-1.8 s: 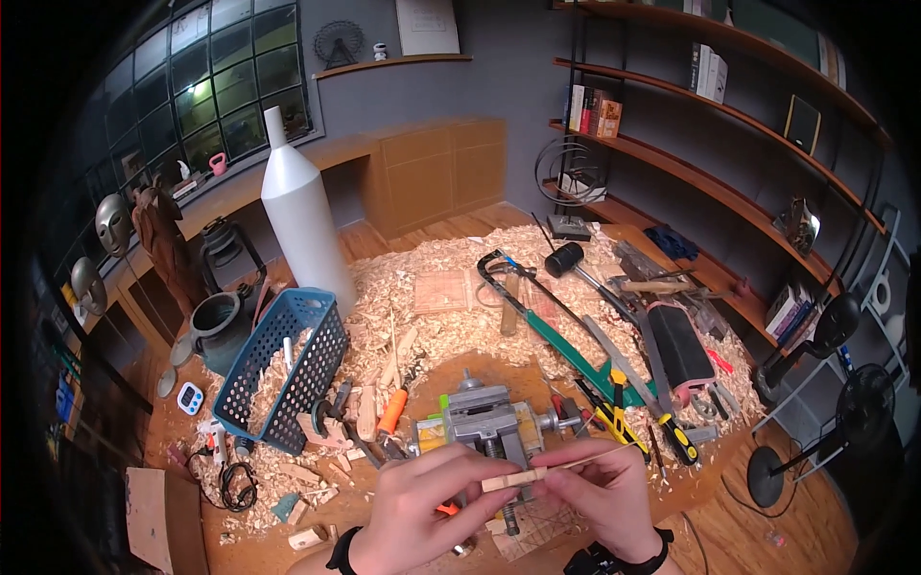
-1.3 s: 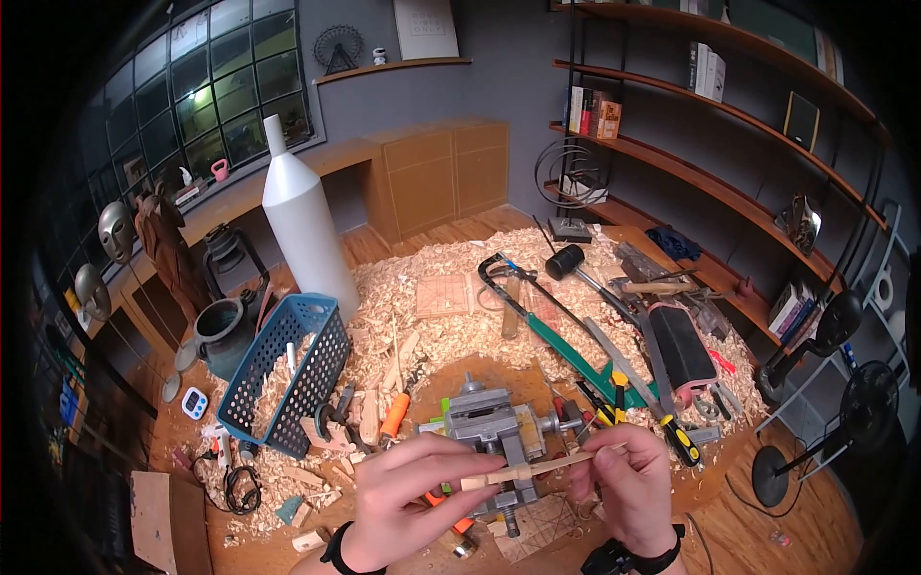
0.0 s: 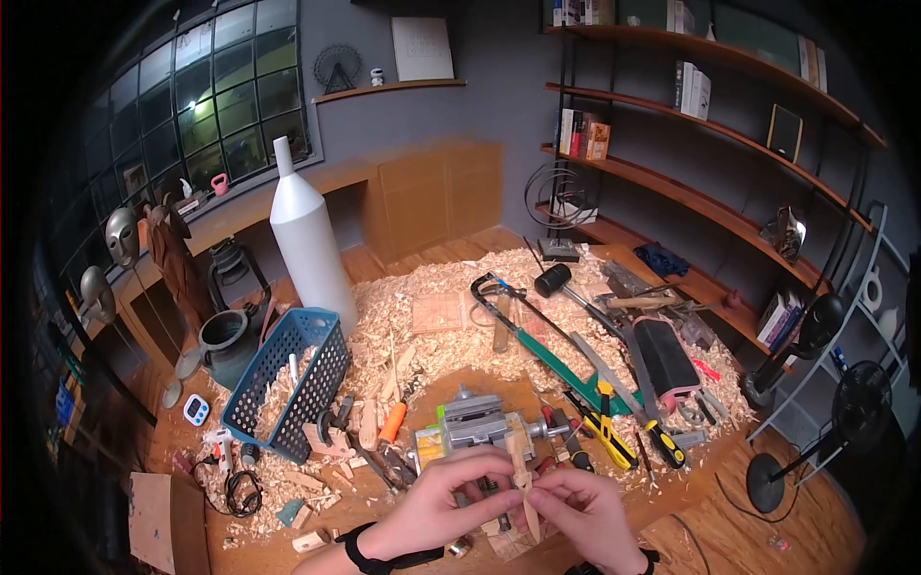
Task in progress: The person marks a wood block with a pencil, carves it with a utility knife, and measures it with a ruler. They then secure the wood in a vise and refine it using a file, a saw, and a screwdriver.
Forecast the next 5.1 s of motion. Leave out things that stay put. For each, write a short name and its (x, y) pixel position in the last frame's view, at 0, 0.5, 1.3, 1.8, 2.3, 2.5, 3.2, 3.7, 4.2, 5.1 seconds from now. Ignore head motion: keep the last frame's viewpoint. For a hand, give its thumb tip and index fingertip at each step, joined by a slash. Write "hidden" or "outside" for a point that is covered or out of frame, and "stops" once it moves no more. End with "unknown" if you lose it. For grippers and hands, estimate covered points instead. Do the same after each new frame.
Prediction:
small carved wooden knife: (524, 486) (494, 509) outside outside outside outside outside outside outside outside
large yellow and black utility knife: (606, 436) (606, 436) (606, 436) (606, 436) (606, 436) (606, 436) (606, 436) (606, 436) (606, 436) (622, 465)
left hand: (508, 500)/(517, 475) (497, 518)/(493, 513) outside outside (491, 572)/outside (490, 574)/outside outside outside outside outside
right hand: (524, 500)/(513, 491) (551, 503)/(538, 480) (561, 556)/(554, 529) outside (531, 574)/(521, 562) (525, 574)/(514, 561) outside/(521, 573) (627, 471)/(633, 462) (655, 431)/(663, 419) (648, 470)/(629, 464)

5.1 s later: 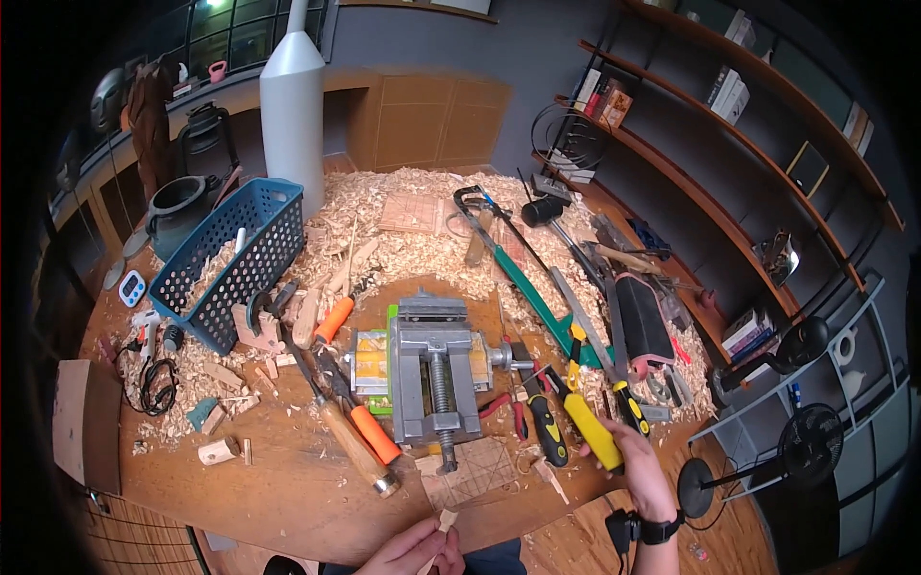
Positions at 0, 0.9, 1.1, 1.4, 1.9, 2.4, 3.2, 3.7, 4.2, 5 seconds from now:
small carved wooden knife: (439, 538) (432, 536) (431, 536) (430, 536) (431, 536) (428, 537) (435, 543) (450, 544) (463, 536) (471, 520)
large yellow and black utility knife: (584, 423) (592, 410) (592, 405) (586, 403) (581, 417) (551, 435) (500, 525) (522, 526) (530, 511) (539, 516)
right hand: (615, 434)/(594, 422) (597, 430)/(591, 401) (597, 425)/(578, 409) (593, 423)/(569, 415) (579, 446)/(569, 410) (553, 456)/(541, 417) (519, 542)/(506, 499) (541, 544)/(536, 500) (553, 526)/(555, 488) (558, 537)/(559, 496)

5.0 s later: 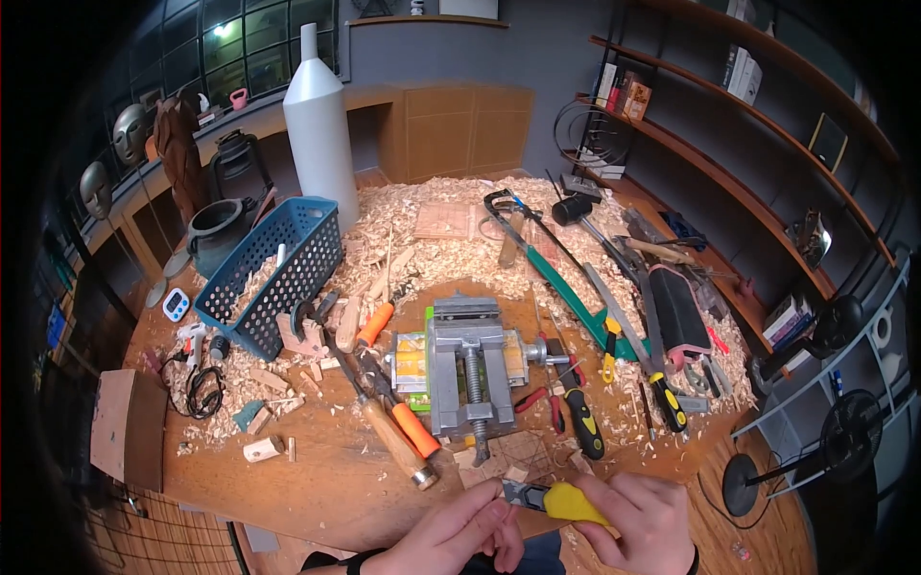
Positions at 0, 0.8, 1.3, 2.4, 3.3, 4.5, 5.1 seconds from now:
small carved wooden knife: (499, 506) (496, 509) (497, 481) (494, 490) (490, 523) (503, 545) (494, 524)
large yellow and black utility knife: (567, 503) (658, 392) (551, 496) (568, 486) (558, 520) (625, 434) (552, 532)
left hand: (497, 499)/(509, 521) (488, 510)/(501, 532) (487, 492)/(494, 516) (488, 496)/(498, 518) (495, 525)/(508, 530) (486, 528)/(493, 563) (497, 528)/(480, 570)
right hand: (585, 524)/(585, 482) (644, 418)/(654, 392) (566, 519)/(569, 476) (583, 505)/(590, 467) (572, 537)/(577, 496) (610, 469)/(621, 434) (568, 551)/(570, 507)

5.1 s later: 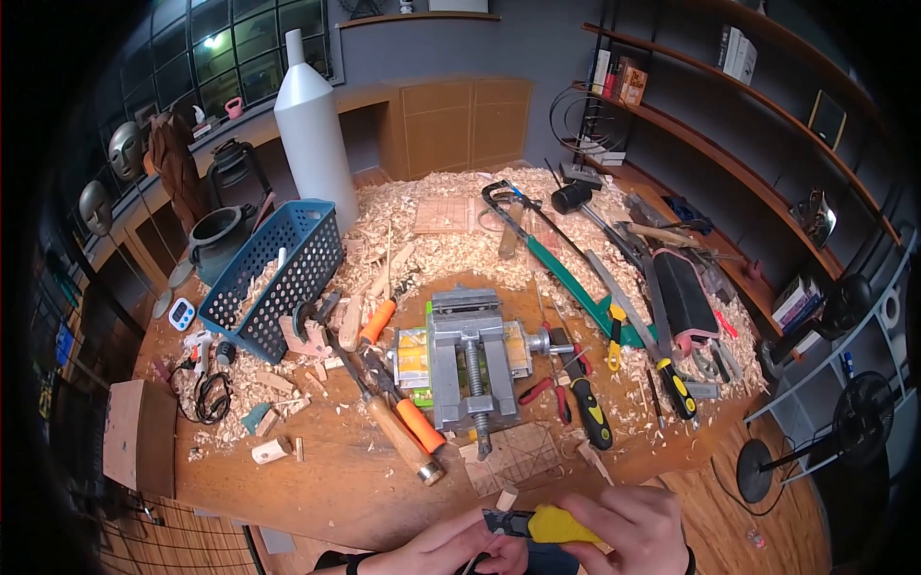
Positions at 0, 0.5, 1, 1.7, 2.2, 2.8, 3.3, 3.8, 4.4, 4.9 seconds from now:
small carved wooden knife: (495, 519) (498, 544) (492, 526) (500, 514) (492, 504) (506, 519) (508, 525) (501, 520) (493, 514) (504, 513)
large yellow and black utility knife: (554, 526) (608, 426) (555, 522) (556, 521) (564, 518) (564, 532) (564, 539) (559, 532) (553, 525) (558, 531)
left hand: (497, 523)/(483, 565) (474, 542)/(477, 570) (484, 516)/(510, 538) (486, 518)/(512, 545) (485, 509)/(506, 530) (489, 528)/(515, 543) (490, 537)/(519, 550) unknown
right hand: (572, 545)/(572, 500) (615, 456)/(625, 425) (570, 541)/(575, 498) (571, 534)/(573, 494) (579, 531)/(581, 492) (577, 548)/(579, 505) (576, 552)/(580, 510) unknown

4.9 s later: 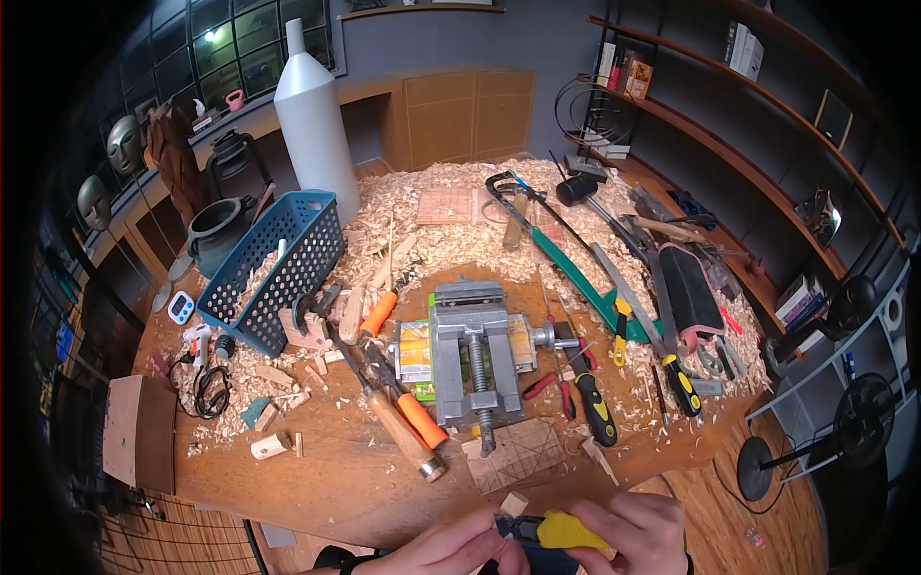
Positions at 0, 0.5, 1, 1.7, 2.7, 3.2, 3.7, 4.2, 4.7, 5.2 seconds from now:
small carved wooden knife: (508, 513) (475, 549) (492, 512) (511, 515) (514, 502) (518, 489) (511, 499) (521, 500) (521, 502) (527, 506)
large yellow and black utility knife: (563, 532) (638, 420) (548, 523) (592, 460) (574, 517) (574, 498) (598, 488) (578, 516) (578, 521) (581, 527)
left hand: (501, 527)/(529, 546) (458, 567)/outside (488, 523)/(512, 533) (499, 534)/(519, 547) (510, 511)/(520, 529) (516, 506)/(511, 526) (498, 503)/(509, 527) (510, 510)/(521, 520) (502, 507)/(527, 517) (501, 513)/(524, 528)
right hand: (574, 550)/(579, 503) (629, 438)/(644, 408) (564, 540)/(564, 498) (607, 488)/(616, 449) (585, 537)/(594, 493) (585, 516)/(592, 475) (608, 502)/(619, 465) (589, 537)/(596, 495) (588, 539)/(596, 496) (595, 541)/(599, 502)

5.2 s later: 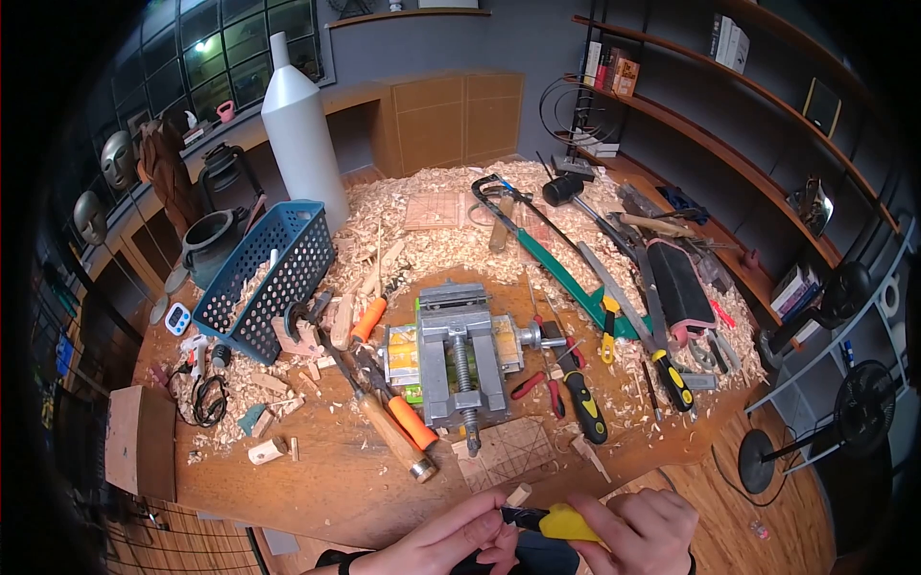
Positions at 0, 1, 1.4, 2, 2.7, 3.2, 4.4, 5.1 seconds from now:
small carved wooden knife: (512, 503) (502, 505) (507, 506) (501, 507) (509, 510) (505, 535) (489, 522) (510, 497)
large yellow and black utility knife: (566, 523) (563, 521) (560, 522) (578, 498) (561, 527) (646, 420) (596, 475) (567, 507)
left hand: (486, 511)/(511, 525) (494, 516)/(505, 531) (500, 520)/(523, 525) (496, 518)/(511, 526) (500, 528)/(517, 541) (497, 544)/(510, 559) (474, 496)/(496, 526) (500, 509)/(514, 540)
right hand: (581, 538)/(583, 499) (578, 537)/(581, 496) (575, 539)/(577, 497) (588, 510)/(595, 469) (575, 546)/(579, 504) (631, 449)/(645, 418) (595, 491)/(607, 454) (587, 519)/(586, 481)

